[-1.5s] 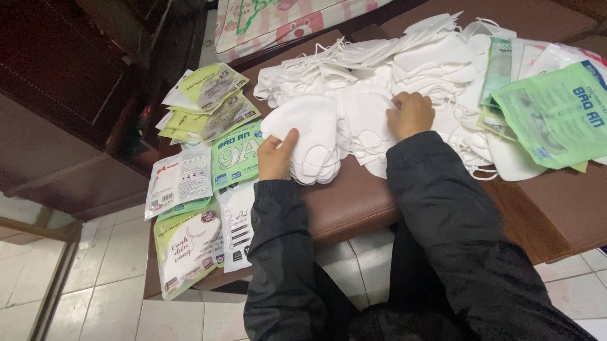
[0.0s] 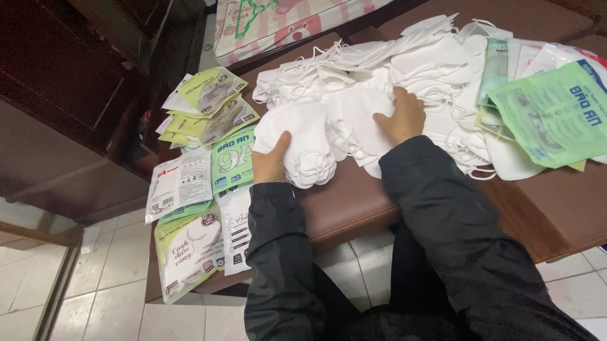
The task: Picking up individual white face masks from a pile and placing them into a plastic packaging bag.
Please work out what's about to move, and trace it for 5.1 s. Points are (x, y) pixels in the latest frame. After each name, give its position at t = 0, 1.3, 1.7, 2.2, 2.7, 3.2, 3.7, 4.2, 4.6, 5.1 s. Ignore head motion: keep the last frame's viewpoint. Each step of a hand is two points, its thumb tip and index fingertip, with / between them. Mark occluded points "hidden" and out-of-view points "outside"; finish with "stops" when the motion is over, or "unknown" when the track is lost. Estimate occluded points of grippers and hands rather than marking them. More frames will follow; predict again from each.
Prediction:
stack of white face masks: (298, 142) (320, 143) (318, 141) (322, 142) (301, 138) (303, 138) (315, 145) (276, 133) stops
white face mask: (360, 116) (322, 132) (323, 132) (323, 135) (299, 130) (301, 132) hidden hidden hidden hidden
white face mask: hidden hidden hidden hidden (355, 114) (355, 111) (321, 123) (272, 124) stops
white face mask: hidden hidden hidden hidden hidden hidden hidden (369, 147) (357, 145) (357, 141)
left hand: (291, 129)/(273, 131) (306, 131)/(288, 115) (304, 130)/(291, 135) (289, 116)/(301, 130) (280, 130)/(278, 131) (284, 130)/(281, 132) (298, 125)/(297, 133) (254, 129)/(254, 132) stops
right hand: (378, 115)/(395, 92) (342, 113)/(341, 115) (343, 109)/(341, 113) (345, 112)/(346, 112) (366, 114)/(384, 90) (373, 104)/(377, 97) (339, 118)/(347, 95) (373, 125)/(371, 113) (351, 146)/(340, 129) (360, 108)/(361, 107)

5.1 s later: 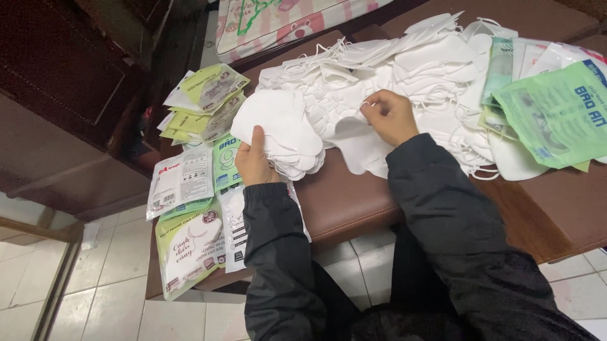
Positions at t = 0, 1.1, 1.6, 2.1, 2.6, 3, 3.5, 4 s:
stack of white face masks: (279, 132) (311, 140) (323, 147) (315, 141) (268, 127) (272, 127) stops
white face mask: (360, 140) (316, 130) (325, 137) (314, 133) (263, 123) (266, 123) stops
white face mask: hidden hidden hidden hidden hidden hidden (370, 122) (374, 98)
left hand: (256, 127)/(255, 128) (307, 131)/(302, 133) (315, 131)/(313, 133) (302, 131)/(297, 133) (246, 126)/(253, 124) (248, 128)/(255, 126) (253, 127)/(259, 125) (256, 129)/(258, 126)
right hand: (364, 107)/(365, 106) (348, 113)/(351, 105) (346, 112)/(342, 107) (349, 106)/(354, 87) (344, 150)/(338, 129) (367, 121)/(366, 124) (366, 132)/(381, 105) (397, 87)/(395, 84)

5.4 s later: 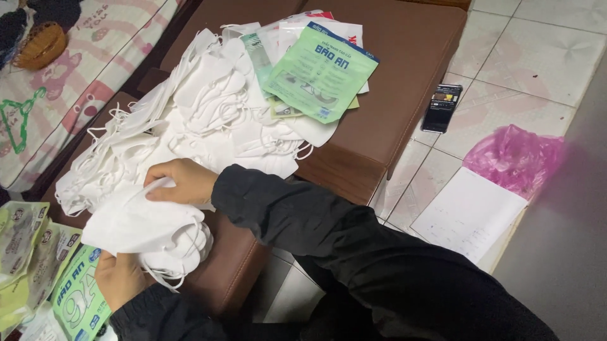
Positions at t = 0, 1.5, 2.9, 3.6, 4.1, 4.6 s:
stack of white face masks: (154, 232) (135, 233) (146, 226) (153, 225) (148, 227) (108, 242)
white face mask: (140, 218) (128, 226) (137, 219) hidden hidden hidden
white face mask: hidden (197, 164) (201, 181) (140, 217) (139, 218) (100, 235)
left hand: (107, 237)/(119, 229) (101, 245)/(97, 244) (115, 234)/(116, 236) (128, 225)/(130, 226) (104, 237)/(109, 249) (55, 272)/(74, 259)
right hand: (153, 198)/(149, 190) (205, 152)/(205, 139) (193, 161)/(195, 142) (148, 205)/(140, 200) (174, 196)/(162, 193) (219, 222)/(199, 202)

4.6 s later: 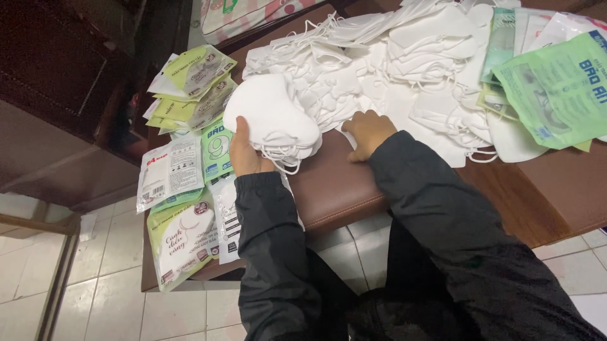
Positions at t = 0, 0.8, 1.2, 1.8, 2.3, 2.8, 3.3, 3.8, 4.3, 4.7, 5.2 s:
stack of white face masks: (272, 117) (282, 121) (285, 122) (320, 143) (329, 129) (327, 126) (273, 122) (253, 120) (253, 121) (256, 121) (259, 121)
white face mask: (270, 109) (280, 111) (283, 112) hidden hidden hidden hidden hidden hidden hidden hidden
white face mask: hidden (365, 127) (363, 121) (336, 143) (328, 116) (324, 111) (271, 114) (249, 115) (248, 115) (252, 115) (255, 116)
small bunch of white face masks: hidden hidden hidden hidden hidden hidden (339, 143) (335, 132) (340, 87) (371, 92) (367, 96)
left hand: (236, 116)/(245, 115) (251, 114)/(255, 116) (254, 113)/(257, 116) (302, 119)/(301, 123) (312, 112)/(309, 117) (307, 113)/(298, 114) (261, 112)/(245, 116) (238, 112)/(229, 116) (237, 113)/(228, 119) (242, 111)/(231, 116) (244, 112)/(238, 116)
right hand: (352, 157)/(346, 129) (362, 112)/(360, 90) (371, 97)/(366, 89) (337, 123)/(336, 117) (353, 82)/(361, 73) (330, 108)/(351, 78) (339, 107)/(349, 88) (327, 160)/(319, 121) (365, 110)/(354, 69) (359, 128)/(370, 87) (378, 105)/(389, 75)

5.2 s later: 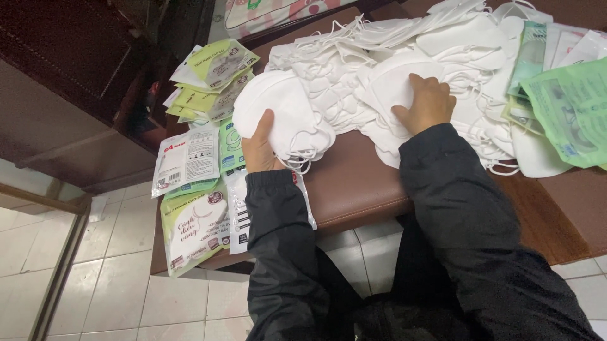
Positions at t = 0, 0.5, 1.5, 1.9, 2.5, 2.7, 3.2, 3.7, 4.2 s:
stack of white face masks: (283, 116) (287, 117) (292, 119) (292, 119) (305, 122) (318, 127) (317, 127) (306, 124) (306, 125)
white face mask: (279, 110) (283, 112) (288, 113) (289, 113) (302, 115) hidden hidden hidden hidden
white face mask: (400, 85) (400, 85) (400, 85) (398, 90) (392, 83) (347, 111) (317, 118) (304, 115) (304, 117)
white face mask: hidden hidden hidden hidden hidden hidden (402, 86) (392, 100) (386, 79)
left hand: (269, 105)/(262, 108) (274, 115)/(267, 106) (279, 117)/(270, 107) (282, 109)/(269, 108) (298, 113)/(282, 113) (307, 111)/(295, 113) (308, 116)/(292, 116) (298, 113)/(282, 113) (296, 114)/(281, 113)
right hand: (400, 109)/(414, 79) (420, 89)/(428, 66) (415, 98)/(430, 68) (414, 100)/(427, 86) (408, 75)/(421, 55) (370, 100)/(380, 77) (372, 98)/(375, 81) (405, 104)/(419, 79) (399, 83)/(410, 75)

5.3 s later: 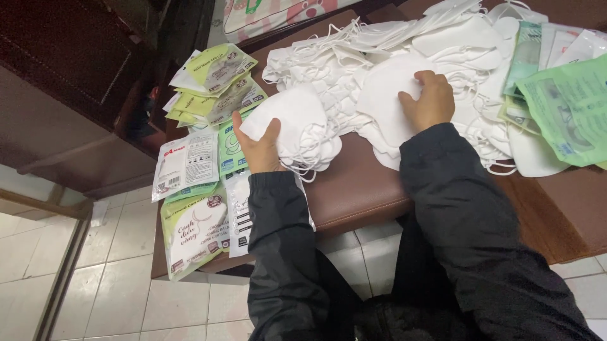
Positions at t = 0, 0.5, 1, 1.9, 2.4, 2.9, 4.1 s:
stack of white face masks: (293, 128) (295, 128) (297, 129) (298, 129) (300, 131) (324, 133) (337, 123)
white face mask: (391, 95) (391, 95) (391, 95) (386, 102) (388, 87) (329, 127) hidden
left hand: (274, 119)/(232, 114) (277, 120)/(237, 113) (278, 119)/(240, 111) (282, 119)/(244, 110) (285, 118)/(245, 105) (315, 106)/(274, 97) (347, 159)/(312, 108)
right hand: (406, 95)/(418, 77) (404, 102)/(426, 75) (410, 100)/(419, 89) (410, 100)/(415, 95) (411, 76)/(419, 68) (355, 117)/(365, 92) (345, 147)/(349, 125)

